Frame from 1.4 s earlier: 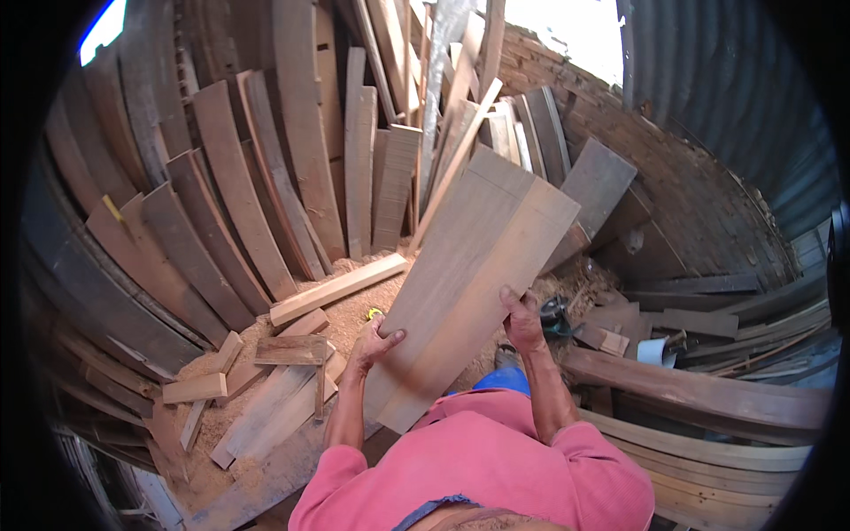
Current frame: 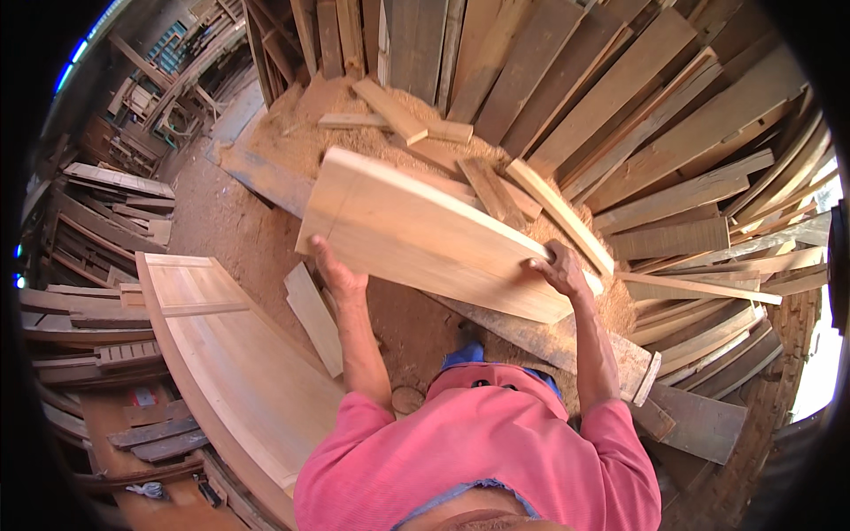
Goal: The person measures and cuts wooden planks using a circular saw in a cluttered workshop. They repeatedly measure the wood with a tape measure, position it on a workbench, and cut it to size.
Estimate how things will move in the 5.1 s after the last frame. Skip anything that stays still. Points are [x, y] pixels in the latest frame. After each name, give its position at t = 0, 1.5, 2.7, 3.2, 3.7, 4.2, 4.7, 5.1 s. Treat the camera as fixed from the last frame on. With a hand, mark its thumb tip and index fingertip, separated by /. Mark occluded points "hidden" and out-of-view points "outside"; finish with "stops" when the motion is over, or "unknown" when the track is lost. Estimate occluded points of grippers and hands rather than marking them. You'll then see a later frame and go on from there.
wide pale wooden board: [438, 239] [505, 317] [492, 300] [504, 302] stops
yellow and black tape measure: [557, 267] [557, 267] [554, 258] [473, 321] [493, 316] [494, 317] [472, 261] [467, 228]
left hand: [315, 242]/[328, 217] [411, 311]/[398, 296] [451, 329]/[438, 307] [462, 321]/[464, 325] [415, 296]/[413, 296] [419, 296]/[416, 297] [422, 304]/[413, 303] [422, 310]/[420, 317]
right hand: [526, 265]/[546, 259] [563, 283]/[576, 277] [568, 245]/[553, 244] [462, 324]/[465, 302] [488, 326]/[486, 306] [490, 326]/[491, 307] [468, 265]/[477, 251] [520, 249]/[531, 239]

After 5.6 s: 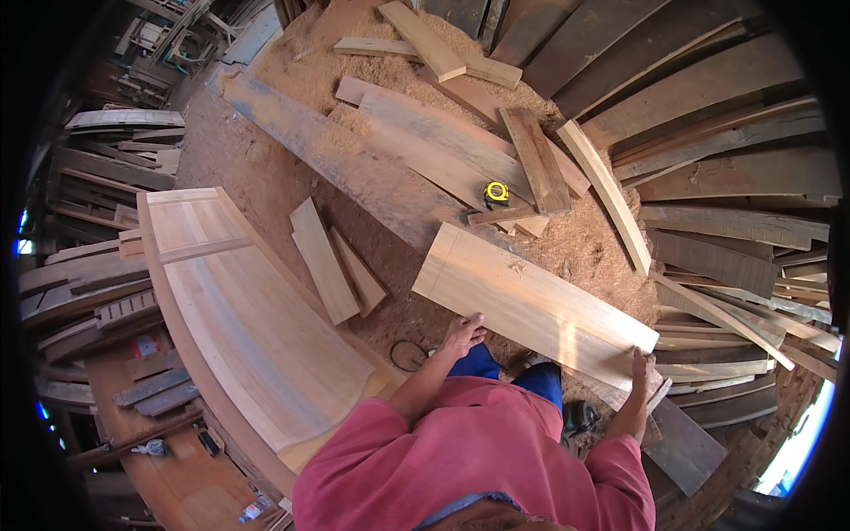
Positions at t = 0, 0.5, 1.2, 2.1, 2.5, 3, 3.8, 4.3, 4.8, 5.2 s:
wide pale wooden board: [534, 305] [518, 307] [441, 318] [358, 288] [365, 294] [323, 254] stops
brown wooden saw guide with crosspiece: [537, 161] [537, 161] [537, 161] [537, 161] [537, 161] [537, 161] [537, 161] [537, 161] [553, 165] [551, 163]
left hand: [482, 315]/[479, 315] [461, 306]/[461, 296] [380, 310]/[394, 308] [378, 336]/[386, 331] [388, 349]/[399, 347] [326, 322]/[338, 324] [442, 206]/[418, 189] stops
right hand: [636, 348]/[647, 352] [619, 350]/[628, 357] [549, 356]/[544, 344] [390, 320]/[392, 317] [411, 317]/[415, 321] [436, 288]/[441, 287] [525, 260]/[533, 255] [534, 228]/[531, 225] [565, 217]/[567, 218] [490, 212]/[502, 183]

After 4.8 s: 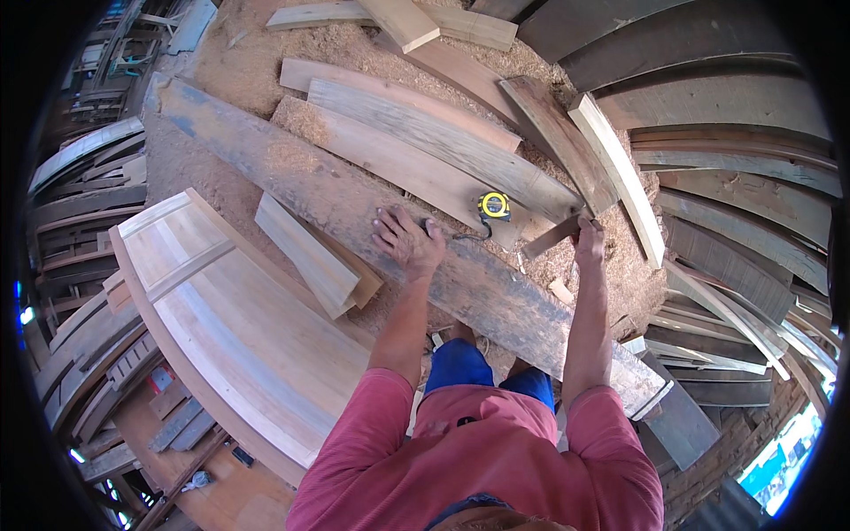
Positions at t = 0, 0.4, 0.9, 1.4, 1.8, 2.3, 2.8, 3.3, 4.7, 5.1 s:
yellow and black tape measure: [494, 206] [489, 204] [546, 159] stops
long narrow pale plank: [396, 159] [396, 159] [396, 159] [407, 170] [398, 153] [394, 226] [397, 245] [440, 266] [617, 378] [618, 374]
left hand: [429, 224]/[393, 206] [426, 224]/[392, 207] [427, 225]/[392, 208] [429, 225]/[392, 208] [429, 221]/[394, 205] [364, 217]/[383, 202] [395, 260]/[399, 247] [454, 334]/[440, 326] [586, 377]/[620, 366] [578, 365]/[617, 354]
right hand: [575, 216]/[578, 216] [486, 223]/[499, 184] [545, 196]/[563, 181] [511, 220]/[511, 220] [500, 207]/[511, 171] [482, 337]/[478, 309] [491, 353]/[492, 341] [511, 382]/[514, 374] [573, 397]/[569, 394] [571, 392]/[567, 390]

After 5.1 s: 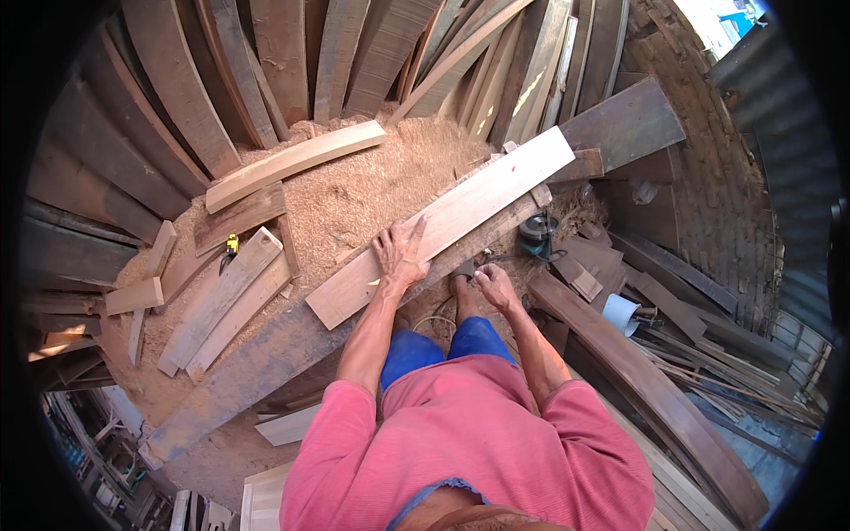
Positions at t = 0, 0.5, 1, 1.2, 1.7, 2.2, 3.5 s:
long narrow pale plank: [445, 223] [436, 227] [434, 232] [432, 231] [433, 231] [429, 233] [481, 195]
brown wooden saw guide with crosspiece: [240, 218] [240, 218] [240, 218] [240, 218] [237, 220] [303, 220] [479, 145]
left hand: [424, 265]/[423, 219] [409, 279]/[403, 241] [313, 279]/[288, 268] [313, 261]/[289, 251] [278, 258]/[263, 250] [302, 337]/[290, 312] [497, 239]/[499, 192]
right hand: [476, 273]/[477, 274] [458, 276]/[462, 269] [417, 279]/[429, 242] [413, 281]/[428, 243] [407, 284]/[425, 244] [394, 267]/[399, 252] [532, 192]/[526, 195]

